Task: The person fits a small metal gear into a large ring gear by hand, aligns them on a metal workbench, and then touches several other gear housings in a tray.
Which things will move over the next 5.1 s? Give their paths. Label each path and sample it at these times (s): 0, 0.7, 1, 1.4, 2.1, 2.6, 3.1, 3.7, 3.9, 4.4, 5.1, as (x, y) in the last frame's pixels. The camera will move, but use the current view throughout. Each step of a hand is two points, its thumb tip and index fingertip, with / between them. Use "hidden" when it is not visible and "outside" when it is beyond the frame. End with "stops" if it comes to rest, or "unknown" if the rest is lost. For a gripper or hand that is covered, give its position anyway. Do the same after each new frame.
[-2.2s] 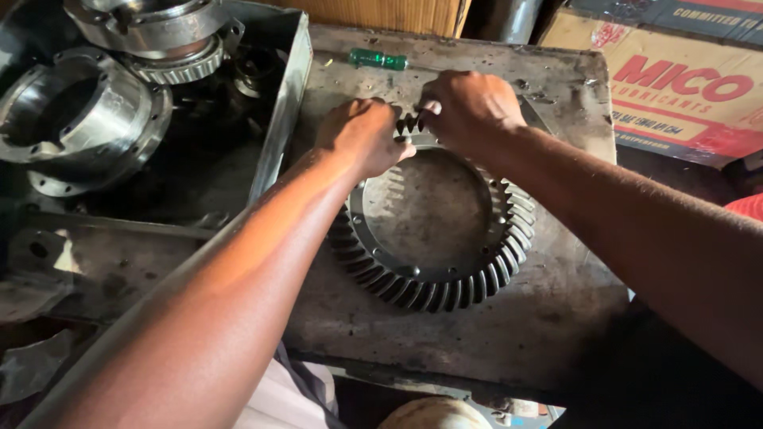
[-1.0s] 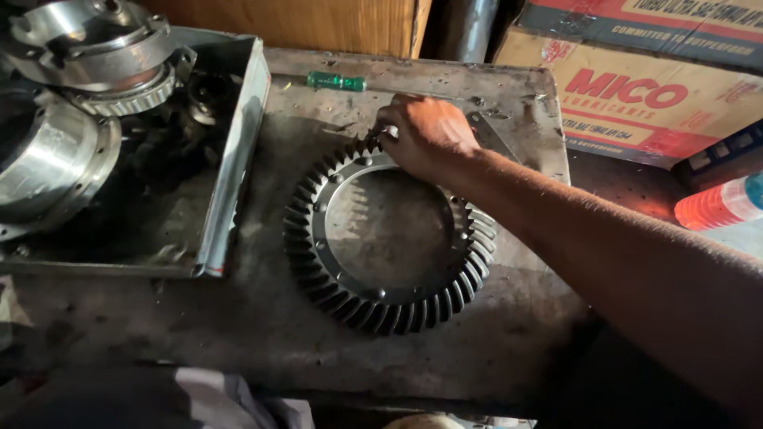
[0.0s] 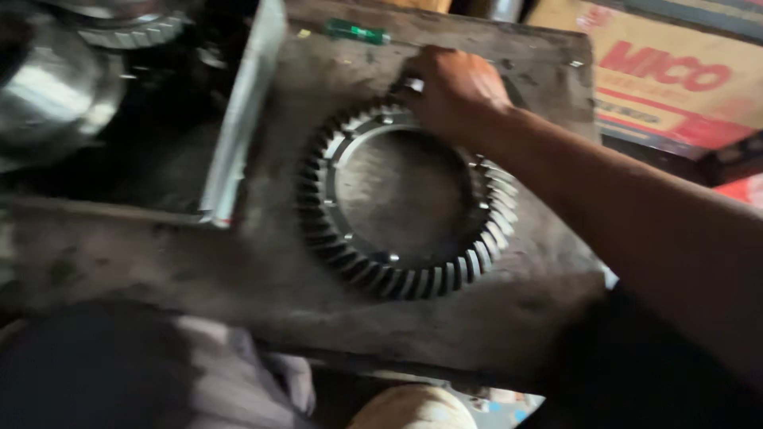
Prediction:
large steel ring gear: (405, 198) (419, 188) (429, 202) (420, 198) (413, 194) (409, 199) (416, 197) (409, 203) (415, 200) (414, 193) (420, 189)
left hand: (293, 200)/(275, 188) (280, 305)/(268, 291) (271, 283)/(258, 270) (354, 133)/(331, 105) (358, 97)/(345, 90) (383, 109)/(370, 99) (374, 115)/(364, 111) (373, 115)/(366, 107) (367, 116)/(361, 104) (369, 108)/(350, 96) (388, 130)/(364, 105)

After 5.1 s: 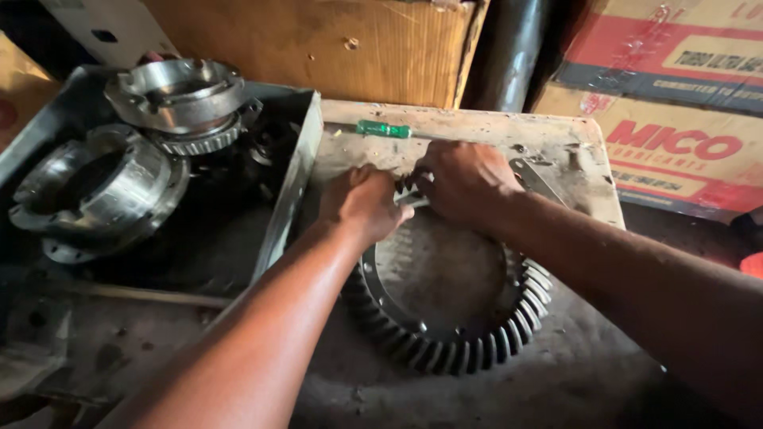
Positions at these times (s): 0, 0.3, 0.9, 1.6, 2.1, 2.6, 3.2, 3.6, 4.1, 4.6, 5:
left hand: (410, 214)/(387, 193) (411, 202)/(398, 173) (419, 209)/(403, 183) (418, 206)/(405, 178) (412, 206)/(394, 182) (411, 206)/(394, 188) stops
right hand: (419, 178)/(426, 180) (429, 178)/(426, 175) (429, 179)/(434, 176) (430, 176)/(437, 177) (423, 176)/(431, 174) (425, 182)/(435, 179) (431, 176)/(437, 174) (432, 176)/(439, 177) (433, 170)/(437, 168) (414, 205)/(419, 167) (423, 210)/(425, 166)

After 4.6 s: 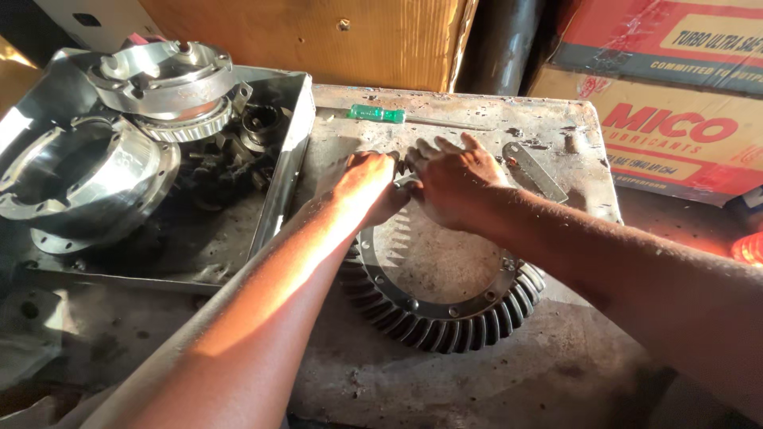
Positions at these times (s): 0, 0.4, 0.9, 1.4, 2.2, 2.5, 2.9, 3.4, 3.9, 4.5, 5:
right hand: (408, 190)/(413, 151) (416, 194)/(419, 150) (415, 199)/(415, 153) (415, 198)/(417, 154) (407, 201)/(415, 150) (413, 204)/(414, 149) stops

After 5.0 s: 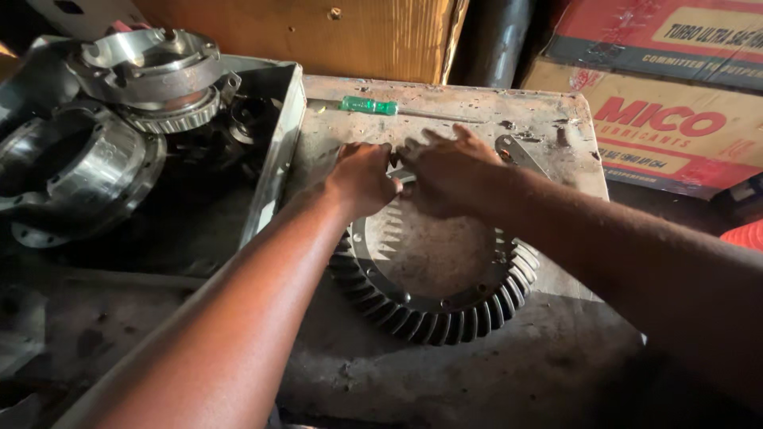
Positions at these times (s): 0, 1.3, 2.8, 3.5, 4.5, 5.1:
left hand: (402, 182)/(385, 168) (398, 178)/(385, 167) (397, 184)/(380, 165) (398, 182)/(373, 173) (377, 184)/(363, 171) (409, 188)/(399, 154)
right hand: (410, 200)/(406, 144) (409, 203)/(409, 146) (399, 215)/(393, 161) (400, 215)/(393, 150) (424, 184)/(405, 148) (458, 142)/(452, 140)

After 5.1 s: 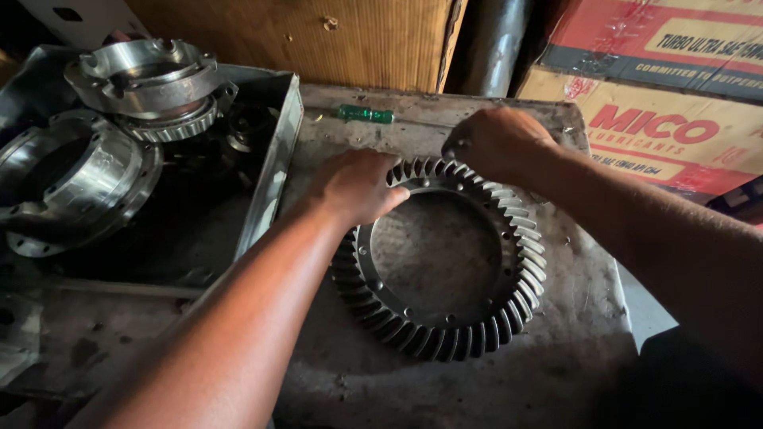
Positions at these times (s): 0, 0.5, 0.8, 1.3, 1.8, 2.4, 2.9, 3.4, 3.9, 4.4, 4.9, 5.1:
left hand: (402, 195)/(392, 161) (402, 192)/(393, 169) (402, 193)/(389, 170) (401, 194)/(384, 186) (401, 195)/(380, 184) (394, 197)/(374, 184) (400, 194)/(382, 182) (396, 196)/(379, 188) (395, 193)/(380, 179) (399, 199)/(381, 189) (395, 192)/(380, 177) (399, 194)/(379, 181)
right hand: (451, 150)/(445, 147) (422, 216)/(425, 159) (417, 224)/(423, 156) (417, 223)/(425, 154) (412, 219)/(430, 157) (414, 228)/(428, 155) (412, 220)/(428, 153) (433, 172)/(437, 168) (407, 208)/(403, 151) (407, 230)/(404, 161) (406, 220)/(400, 162) (405, 218)/(397, 163)

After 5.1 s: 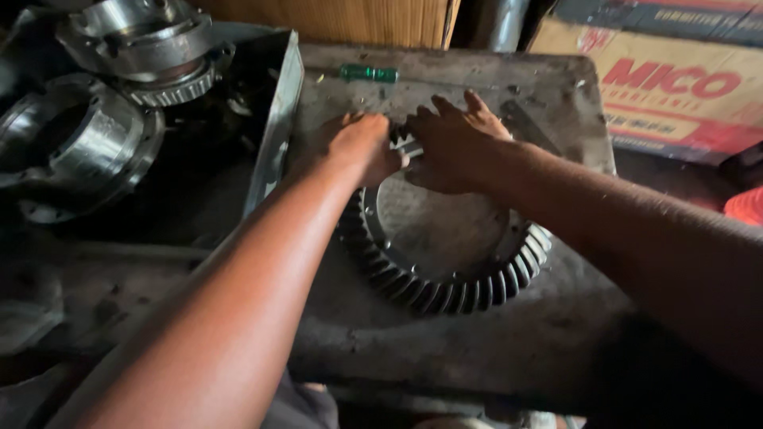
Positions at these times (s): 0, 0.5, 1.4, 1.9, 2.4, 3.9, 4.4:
right hand: (405, 184)/(397, 129) (404, 185)/(406, 132) (406, 184)/(414, 125) (407, 191)/(413, 120) (412, 191)/(411, 124) (414, 196)/(410, 119) (406, 184)/(410, 124)

